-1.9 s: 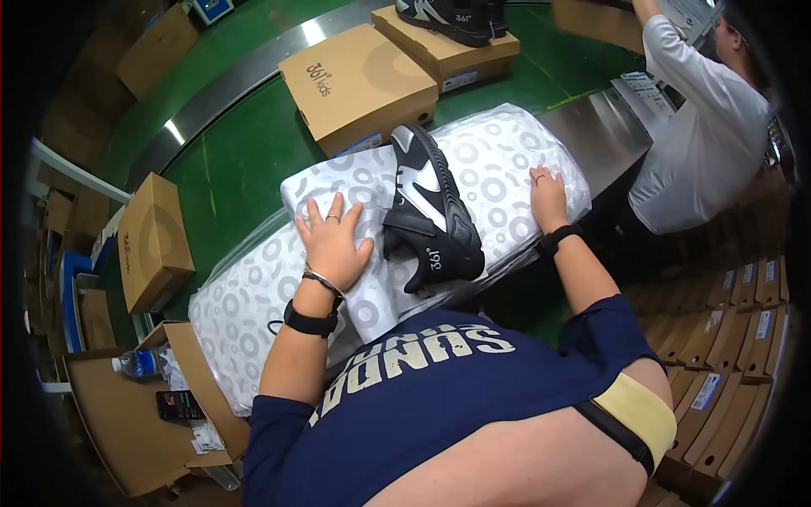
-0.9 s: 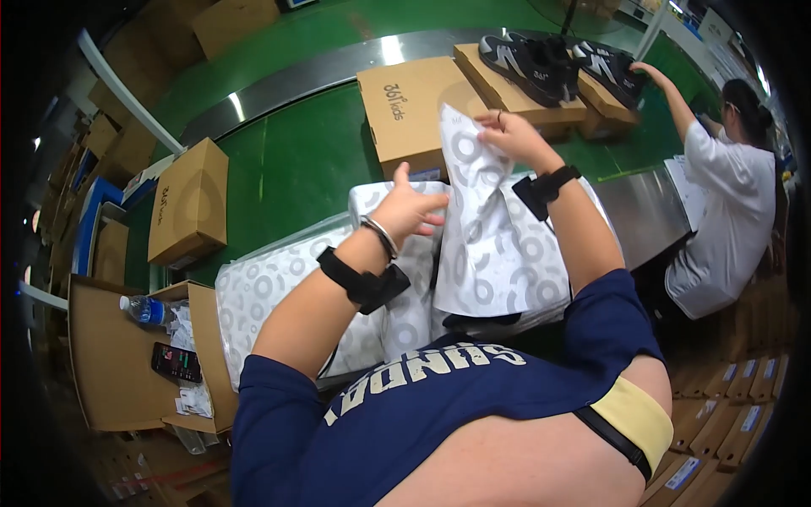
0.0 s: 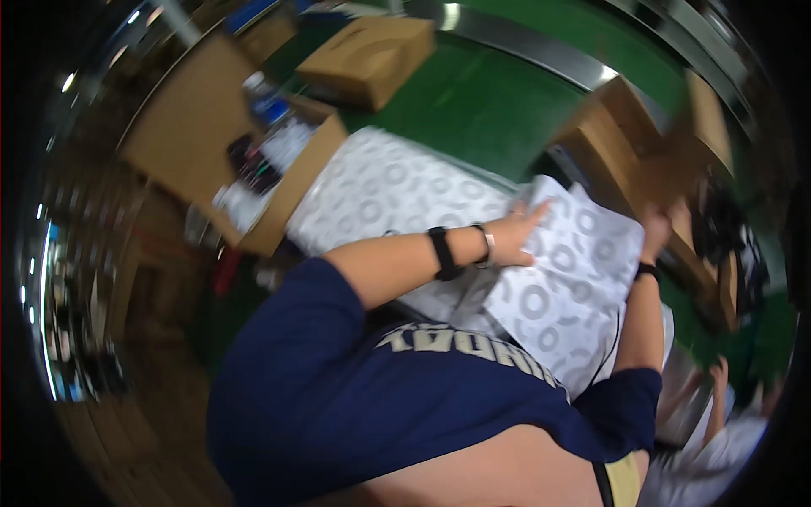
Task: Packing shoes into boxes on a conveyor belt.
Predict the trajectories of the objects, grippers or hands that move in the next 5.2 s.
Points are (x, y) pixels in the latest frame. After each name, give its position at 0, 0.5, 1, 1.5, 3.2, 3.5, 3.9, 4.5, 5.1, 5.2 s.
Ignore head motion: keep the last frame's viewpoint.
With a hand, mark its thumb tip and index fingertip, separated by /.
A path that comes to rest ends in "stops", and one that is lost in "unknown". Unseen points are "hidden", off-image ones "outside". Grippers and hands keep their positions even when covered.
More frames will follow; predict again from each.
brown cardboard shoebox: (627, 152) (605, 148) (605, 148) (605, 148) (562, 145) (531, 125) (523, 121) (492, 89) (478, 86) (478, 86)
brown cardboard shoebox: (691, 260) (691, 260) (691, 260) (691, 260) (691, 260) (691, 260) (618, 160) (605, 160) stops
black and silver sneaker: (713, 205) (713, 205) (713, 205) (713, 205) (713, 205) (713, 205) (698, 192) (659, 163) (593, 197) (521, 251)
patterned white tissue sheet: (564, 273) (547, 262) (527, 198) (613, 102) (551, 131) hidden hidden hidden hidden hidden
left hand: (515, 257)/(528, 193) (504, 252)/(494, 190) (473, 184)/(465, 130) (586, 80)/(566, 63) (504, 110)/(488, 106) (491, 113)/(483, 105) (508, 167)/(501, 122) (498, 183)/(502, 154) (530, 224)/(537, 190) (472, 211)/(464, 192)
right hand: (630, 197)/(642, 189) (639, 240)/(637, 234) (571, 237)/(582, 203) (643, 138)/(635, 140) (609, 206)/(625, 182) (563, 205)/(564, 164) (655, 193)/(652, 210) (646, 172)/(674, 154) (628, 188)/(644, 156) (555, 181)/(552, 174)

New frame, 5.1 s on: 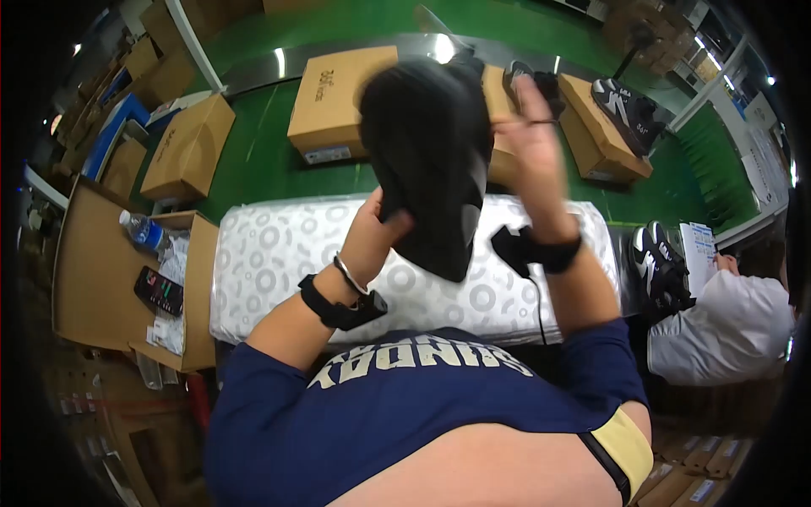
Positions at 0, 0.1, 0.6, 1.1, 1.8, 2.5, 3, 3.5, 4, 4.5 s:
black and silver sneaker: (428, 158) (411, 238) (416, 244) hidden hidden hidden hidden hidden hidden hidden
black and silver sneaker: (539, 89) (539, 89) (539, 89) (539, 89) (527, 109) (545, 254) (545, 235) (501, 269) stops
patterned white tissue sheet: (412, 285) (412, 285) (344, 265) (420, 153) (468, 262) (443, 273) (440, 281) (425, 254) (459, 255) (530, 234)
left hand: (415, 212)/(412, 177) (363, 225)/(354, 210) (265, 283)/(235, 279) (472, 267)/(476, 222) (447, 274)/(464, 238) (448, 271)/(431, 236) (491, 284)/(495, 267) (434, 263)/(431, 214) (454, 260)/(447, 205) (477, 166)/(443, 159)
right hand: (492, 131)/(499, 93) (431, 160)/(428, 155) (438, 180)/(441, 175) (440, 148)/(430, 132) (526, 108)/(537, 99) (555, 293)/(569, 281) (570, 260)/(572, 243) (586, 285)/(590, 276) (597, 254)/(598, 248) (574, 153)/(571, 139)

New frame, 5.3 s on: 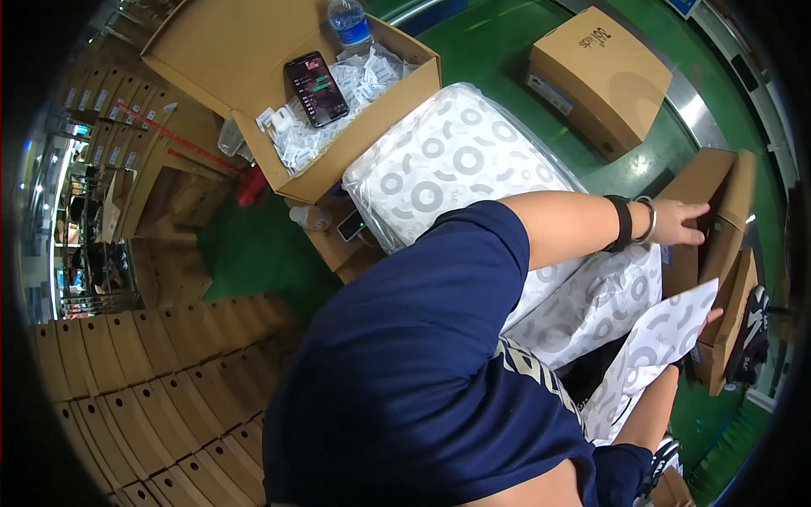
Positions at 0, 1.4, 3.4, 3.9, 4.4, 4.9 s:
brown cardboard shoebox: (703, 222) (681, 213) stops
black and silver sneaker: (589, 370) (595, 388) hidden hidden hidden hidden
patterned white tissue sheet: (621, 323) (606, 326) (708, 203) stops
left hand: (696, 235)/(697, 200) (641, 302)/(649, 261) (344, 93)/(341, 102) (396, 57)/(389, 61) (380, 67)/(374, 67) outside
right hand: (697, 291)/(713, 292) (648, 362)/(674, 339) (624, 294)/(625, 285) (629, 300)/(629, 291) (628, 299)/(629, 292) (646, 297)/(646, 294)

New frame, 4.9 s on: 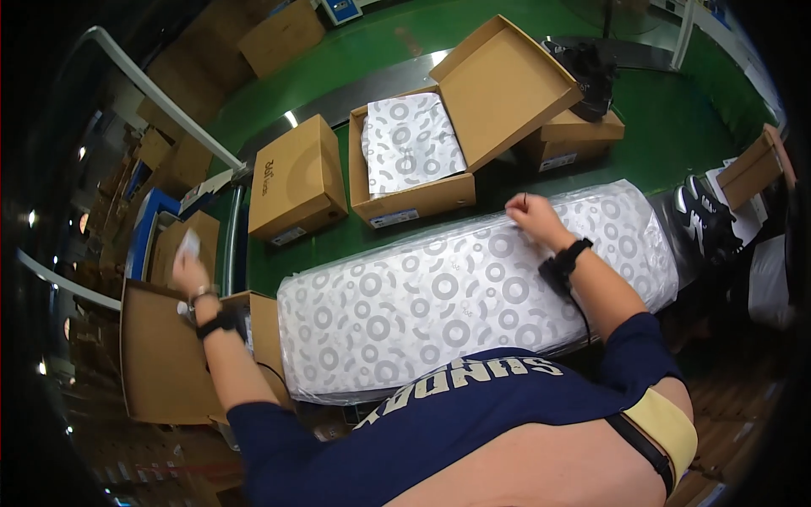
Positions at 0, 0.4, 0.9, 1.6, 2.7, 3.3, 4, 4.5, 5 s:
brown cardboard shoebox: (437, 152) (421, 156) (411, 147) (389, 165) stops
black and silver sneaker: (585, 79) (585, 79) (585, 79) (549, 192) (459, 287) hidden hidden hidden hidden
black and silver sneaker: hidden (575, 68) (575, 68) (575, 68) (575, 68) (575, 68) (549, 70) (641, 230) (631, 267)
patterned white tissue sheet: (463, 289) (463, 289) (463, 289) (463, 289) (490, 291) (503, 276) (516, 272) (488, 283) (516, 271)
left hand: (189, 248)/(190, 238) (333, 166)/(332, 170) (393, 220)/(372, 182) (508, 243)/(458, 176) (311, 335)/(292, 324) (478, 298)/(483, 256) (500, 303)/(503, 268) (477, 281)/(484, 253) (524, 283)/(516, 265)
right hand: (509, 211)/(509, 209) (472, 187)/(471, 135) (513, 135)/(510, 105) (604, 105)/(596, 22) (471, 237)/(484, 215) (564, 241)/(564, 235) (544, 82)/(554, 62) (641, 245)/(652, 225) (599, 321)/(638, 278)

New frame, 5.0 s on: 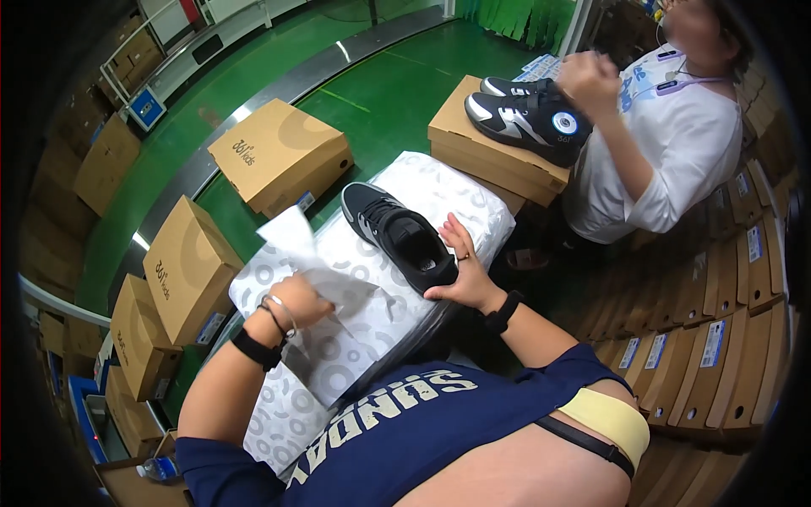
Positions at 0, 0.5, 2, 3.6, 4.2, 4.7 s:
brown cardboard shoebox: (280, 156) (280, 156) (280, 156) (254, 173) (267, 179) (254, 203)
black and silver sneaker: (399, 237) (433, 194) (363, 284) hidden hidden hidden
patterned white tissue sheet: (323, 298) (347, 294) (318, 317) (326, 295) (328, 294) (319, 300)
left hand: (334, 305)/(326, 292) (391, 285)/(364, 247) (335, 324)/(317, 296) (277, 308)/(250, 280) (277, 305)/(257, 281) (311, 340)/(269, 317)
right hand: (425, 294)/(438, 234) (496, 190)/(471, 166) (467, 218)/(462, 214) (279, 173)/(280, 146) (327, 145)/(334, 142) (372, 306)/(353, 265)

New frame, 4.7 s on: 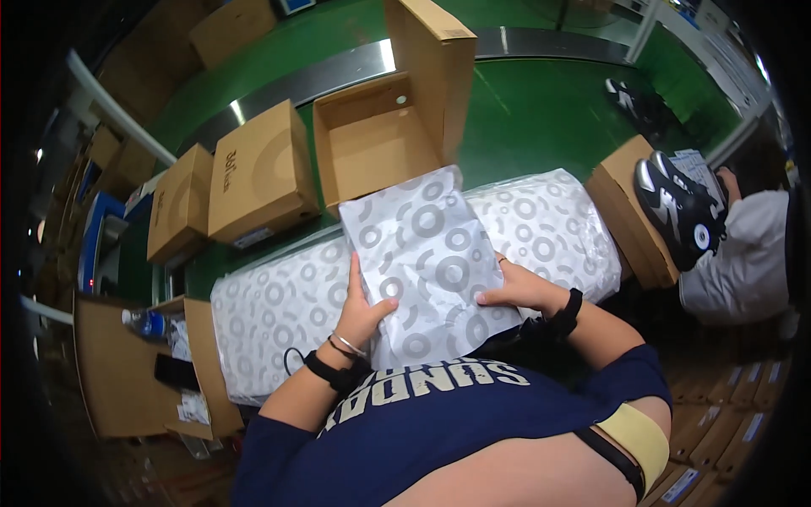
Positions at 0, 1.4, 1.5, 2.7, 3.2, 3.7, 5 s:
brown cardboard shoebox: (387, 133) (387, 133) (387, 133) (361, 153) (371, 152) stops
patterned white tissue sheet: (424, 266) (361, 137) (371, 135) hidden hidden hidden hidden
left hand: (396, 300)/(360, 254) (202, 339)/(197, 337) (215, 330)/(211, 328) (315, 180)/(316, 154) unknown
right hand: (476, 300)/(470, 250) (400, 157)/(397, 152) (411, 157)/(409, 153) (433, 257)/(424, 221) (610, 294)/(613, 279) (699, 290)/(715, 280) (688, 261)/(704, 246)

